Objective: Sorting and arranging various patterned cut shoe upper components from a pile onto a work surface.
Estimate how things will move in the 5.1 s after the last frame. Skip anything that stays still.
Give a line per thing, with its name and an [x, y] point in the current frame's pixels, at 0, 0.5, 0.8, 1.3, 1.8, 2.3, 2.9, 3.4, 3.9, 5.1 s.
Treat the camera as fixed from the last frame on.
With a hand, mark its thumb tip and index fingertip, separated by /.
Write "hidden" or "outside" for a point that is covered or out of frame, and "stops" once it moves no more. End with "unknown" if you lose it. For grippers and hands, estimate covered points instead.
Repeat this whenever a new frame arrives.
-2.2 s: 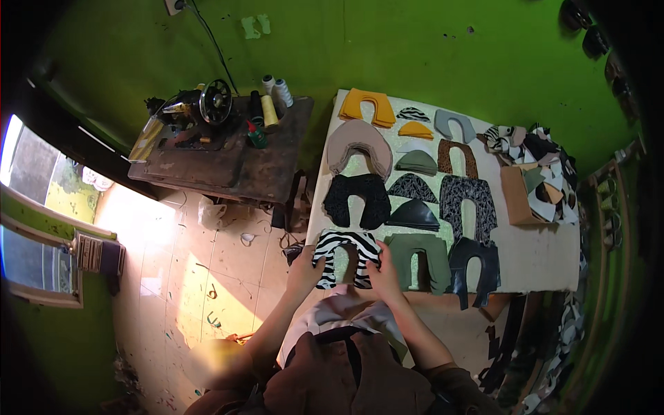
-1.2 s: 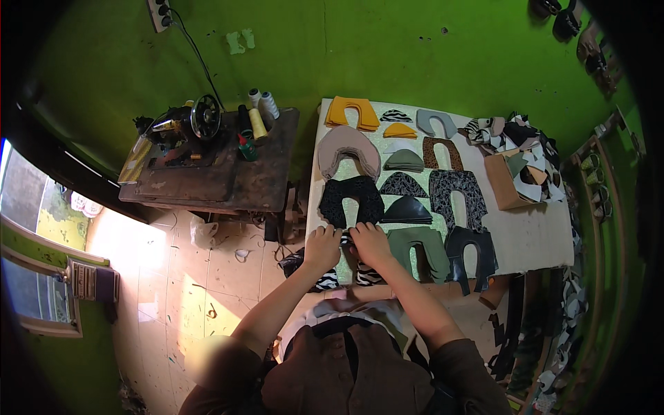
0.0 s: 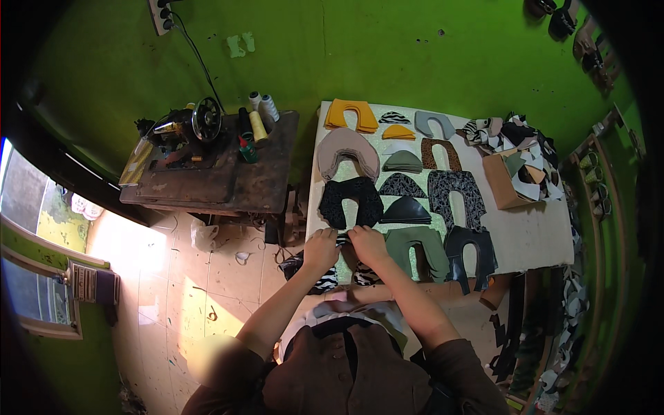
zebra-print U-shaped shoe upper: [342, 240] [342, 239] [340, 242] [341, 242] [344, 242] [357, 244] stops
left hand: [339, 248]/[336, 231] [341, 248]/[336, 231] [340, 260]/[314, 232] [337, 266]/[317, 240] [338, 267]/[327, 245] [360, 249]/[356, 232] [443, 268]/[440, 262] [468, 260]/[465, 253] [498, 205]/[492, 202] [495, 168]/[490, 166]
right hand: [356, 242]/[354, 237] [355, 242]/[350, 233] [352, 257]/[361, 229] [356, 258]/[366, 235] [348, 265]/[359, 243] [397, 244]/[402, 229] [461, 261]/[461, 256] [476, 257]/[474, 253] [516, 198]/[513, 192] [528, 162]/[525, 157]

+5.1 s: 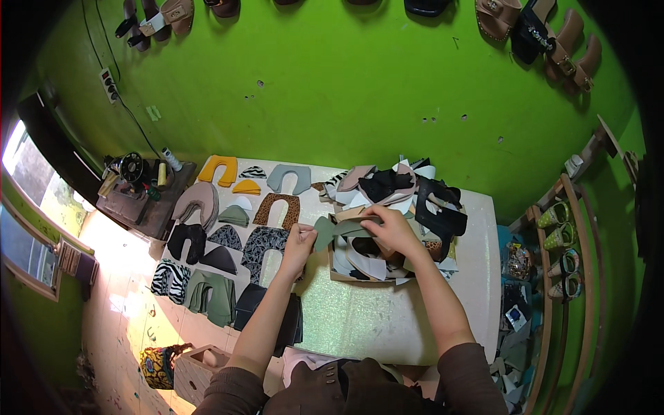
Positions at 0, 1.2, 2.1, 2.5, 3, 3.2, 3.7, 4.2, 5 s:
green half-moon toe pieces: [334, 229] [348, 251] [334, 268] [284, 260] [240, 235] [238, 219] stops
left hand: [316, 230]/[313, 227] [334, 250]/[337, 233] [330, 266]/[333, 255] [276, 261]/[278, 251] [229, 233]/[234, 229] [228, 217]/[234, 214] [237, 224]/[238, 203] stops
right hand: [364, 225]/[367, 218] [358, 247]/[359, 238] [342, 259]/[349, 251] [293, 259]/[291, 254] [256, 233]/[252, 228] [252, 221]/[250, 216] [248, 224]/[252, 209] [247, 216]/[247, 215] [242, 230]/[244, 207]

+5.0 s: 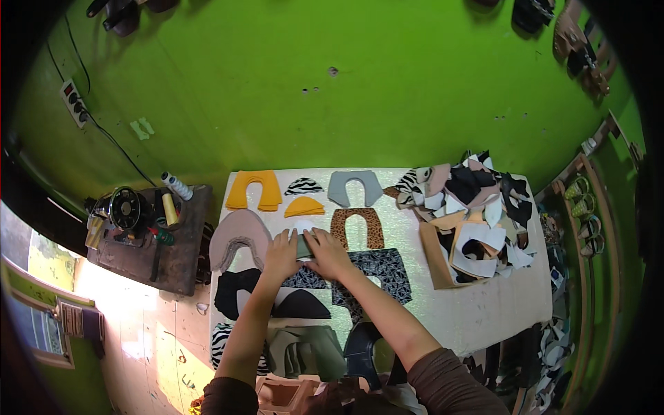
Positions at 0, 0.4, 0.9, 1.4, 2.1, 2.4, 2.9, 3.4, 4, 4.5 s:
zebra-print U-shaped shoe upper with white backing: [475, 234] [475, 234] [480, 238] [477, 257] [482, 277] [464, 280] [382, 300] [255, 334] [236, 332] [238, 329]
left hand: [301, 261]/[298, 233] [396, 272]/[398, 248] [471, 246]/[462, 230] [476, 258]/[465, 248] [473, 289]/[473, 284] [446, 298]/[448, 291] [351, 319]/[367, 308] [226, 343]/[236, 331] [211, 338]/[213, 325] [211, 335]/[209, 322]
right hand: [312, 262]/[309, 234] [402, 269]/[400, 258] [490, 236]/[492, 225] [490, 285]/[489, 274] [494, 285]/[489, 276] [485, 287]/[477, 270] [413, 311]/[400, 298] [286, 341]/[275, 328] [262, 343]/[256, 322] [264, 338]/[259, 318]

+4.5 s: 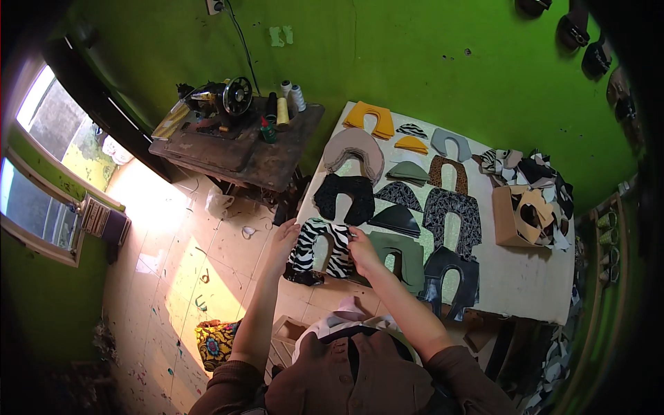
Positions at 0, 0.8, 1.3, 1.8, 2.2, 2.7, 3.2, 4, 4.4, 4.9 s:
yellow U-shaped shoe uppers with tan backing: [535, 204] [535, 204] [535, 204] [535, 204] [535, 204] [533, 201] [535, 207] [541, 214] [545, 228] [548, 217]
left hand: [298, 229]/[296, 218] [312, 245]/[304, 222] [361, 250]/[360, 232] [462, 265]/[464, 251] [522, 241]/[521, 229] [524, 219]/[519, 216] [524, 201]/[511, 206] [533, 222]/[533, 209] [534, 233]/[531, 208] [536, 217]/[536, 206]
right hand: [348, 245]/[347, 227] [328, 267]/[329, 250] [372, 256]/[373, 240] [471, 270]/[472, 261] [538, 241]/[542, 231] [536, 213]/[539, 211] [535, 227]/[534, 222] [538, 230]/[537, 215] [554, 236]/[550, 228] [557, 244]/[555, 238]

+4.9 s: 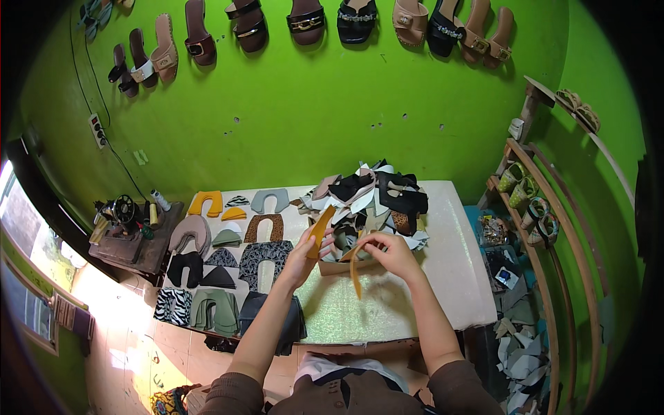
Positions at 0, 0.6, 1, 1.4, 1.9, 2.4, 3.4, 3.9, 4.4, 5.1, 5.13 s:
yellow U-shaped shoe uppers with tan backing: [326, 230] [341, 245] [340, 257] [345, 253] [328, 239] [281, 231] [211, 195] stops
left hand: [315, 236]/[323, 224] [322, 243]/[341, 239] [337, 251]/[347, 252] [337, 257]/[343, 254] [306, 252]/[314, 250] [267, 257]/[273, 250] [201, 209]/[203, 207] [197, 211]/[197, 209] [222, 213]/[223, 208] [327, 244]/[329, 238] [327, 246]/[330, 241]
right hand: [366, 252]/[360, 246] [359, 235]/[361, 233] [352, 252]/[352, 244] [359, 263]/[359, 246] [347, 256]/[339, 249] [306, 245]/[295, 246] [228, 209]/[229, 204] [229, 210]/[233, 205] [239, 215]/[241, 216] [328, 239]/[328, 237] [328, 242]/[329, 239]

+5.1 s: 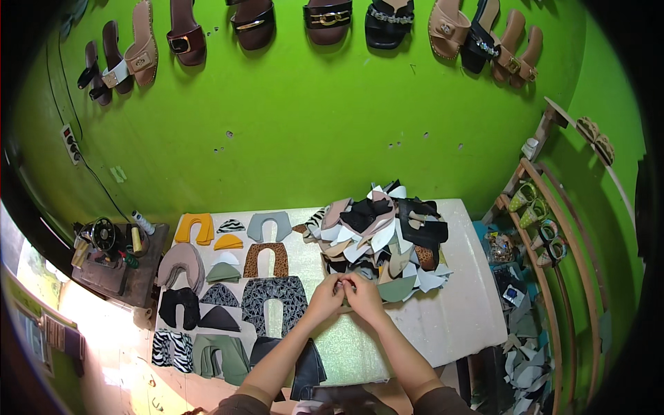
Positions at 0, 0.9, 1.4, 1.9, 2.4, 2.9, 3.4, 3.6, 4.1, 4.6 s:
dusty-pink shoe upper: [376, 225] [376, 225] [376, 225] [376, 225] [376, 225] [389, 222] [395, 233] [388, 242] [372, 273] [290, 229]
white curved shoe upper: hidden hidden hidden [389, 252] [386, 253] [401, 237] [411, 222] [399, 218] [399, 239] [399, 239]
left hand: [342, 285]/[344, 278] [352, 272]/[355, 263] [363, 262]/[362, 252] [364, 260]/[364, 250] [380, 247]/[372, 244] [392, 224]/[385, 233] [395, 219]/[382, 199] [389, 242]/[378, 231] [359, 277]/[362, 270] [283, 236]/[291, 237]
right hand: [345, 282]/[345, 278] [365, 280]/[363, 262] [384, 250]/[380, 243] [401, 274]/[392, 260] [399, 261]/[392, 255] [393, 254]/[403, 224] [410, 238]/[402, 232] [412, 242]/[402, 240] [392, 262]/[383, 263] [357, 220]/[352, 216]

